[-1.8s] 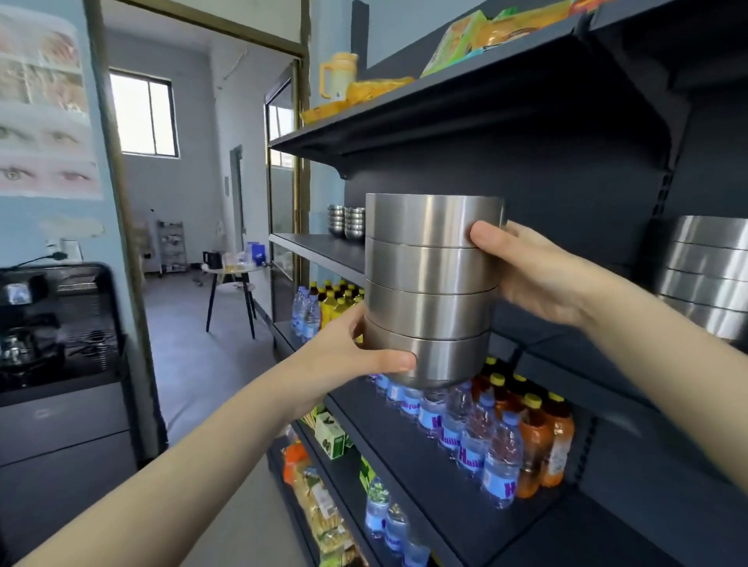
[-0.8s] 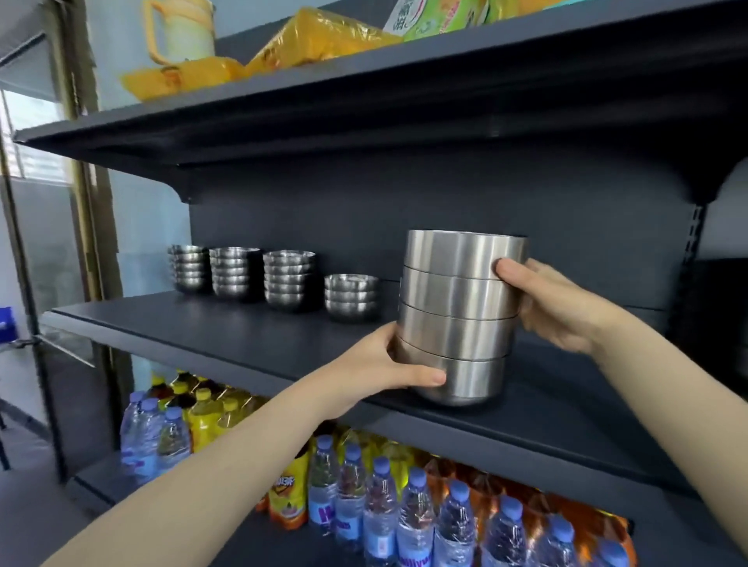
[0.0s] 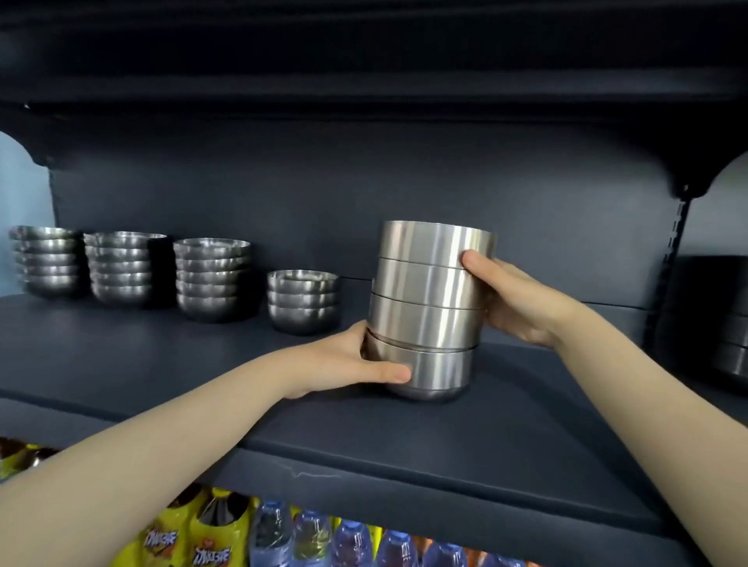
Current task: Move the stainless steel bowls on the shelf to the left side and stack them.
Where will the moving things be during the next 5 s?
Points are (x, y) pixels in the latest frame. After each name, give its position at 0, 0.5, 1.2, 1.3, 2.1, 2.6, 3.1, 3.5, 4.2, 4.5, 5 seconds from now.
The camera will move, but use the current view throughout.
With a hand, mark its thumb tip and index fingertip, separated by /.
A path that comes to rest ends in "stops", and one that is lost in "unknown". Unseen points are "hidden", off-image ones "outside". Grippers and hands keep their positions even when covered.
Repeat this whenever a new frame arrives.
stack of four steel bowls: (429, 309) (424, 299) (426, 295) (427, 295) (421, 292) (416, 290) (403, 288) stops
stack of four steel bowls: (736, 327) (736, 327) (736, 327) (736, 327) (736, 327) (736, 327) (736, 327) (736, 327) (736, 327) (736, 327) outside
left hand: (412, 377)/(396, 327) (403, 343)/(394, 314) (396, 333)/(388, 302) (398, 334)/(388, 305) (396, 329)/(387, 302) (396, 340)/(378, 303) (503, 348)/(485, 316) outside outside/(743, 382) outside/(691, 348) outside/(727, 360)
right hand: (451, 264)/(435, 262) (418, 256)/(429, 255) (418, 253)/(433, 247) (418, 253)/(431, 251) (415, 261)/(424, 273) (427, 245)/(427, 258) (648, 387)/(635, 337) outside outside outside outside

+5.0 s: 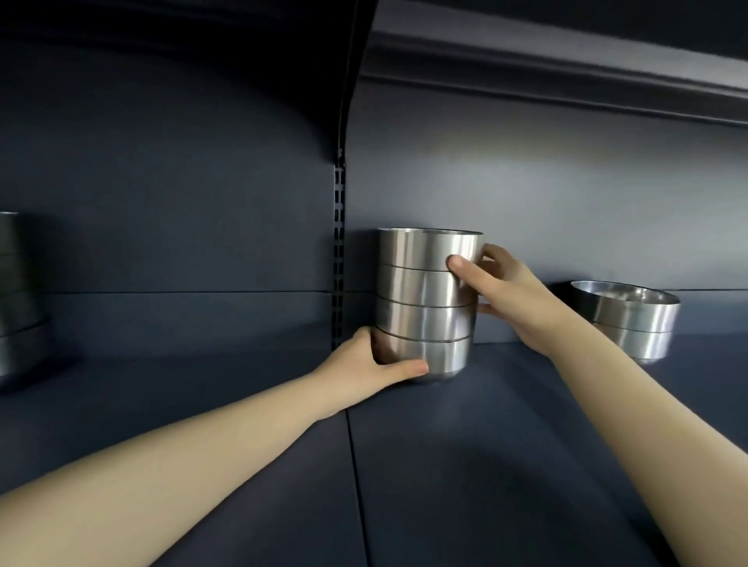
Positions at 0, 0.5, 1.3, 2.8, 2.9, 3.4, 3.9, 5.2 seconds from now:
stack of four steel bowls: (427, 304) (426, 306) (415, 305) (107, 329) (103, 328) (99, 327) (124, 312) (146, 303)
left hand: (428, 363)/(389, 339) (438, 370)/(394, 329) (435, 381)/(396, 336) outside/(63, 376) outside/(61, 373) (7, 438)/(50, 380) (46, 408)/(81, 364) (69, 416)/(87, 382)
right hand: (448, 259)/(452, 261) (464, 263)/(469, 246) (461, 261)/(473, 240) outside/(139, 244) outside/(133, 240) outside/(78, 268) (71, 274)/(131, 259) (235, 380)/(269, 317)

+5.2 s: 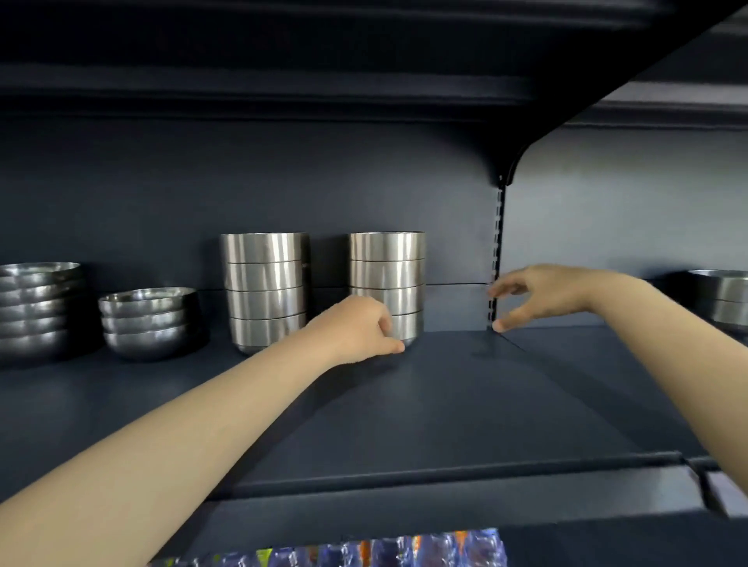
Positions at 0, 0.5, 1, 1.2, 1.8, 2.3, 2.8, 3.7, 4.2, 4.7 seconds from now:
stack of two steel bowls: (721, 299) (721, 299) (721, 299) (721, 299) (716, 309) (722, 299) (567, 299) (499, 319) (487, 312) (486, 312)
left hand: (405, 346)/(391, 332) (686, 340)/(655, 310) outside/(704, 313) outside/(688, 316) outside/(698, 312) outside/(718, 307) (620, 333)/(576, 310) (525, 347)/(479, 329) (502, 335)/(468, 319) (499, 338)/(458, 313)
right hand: (493, 327)/(485, 293) outside outside outside outside outside (649, 280)/(620, 268) (554, 301)/(527, 296) (526, 293)/(515, 286) (535, 270)/(525, 272)

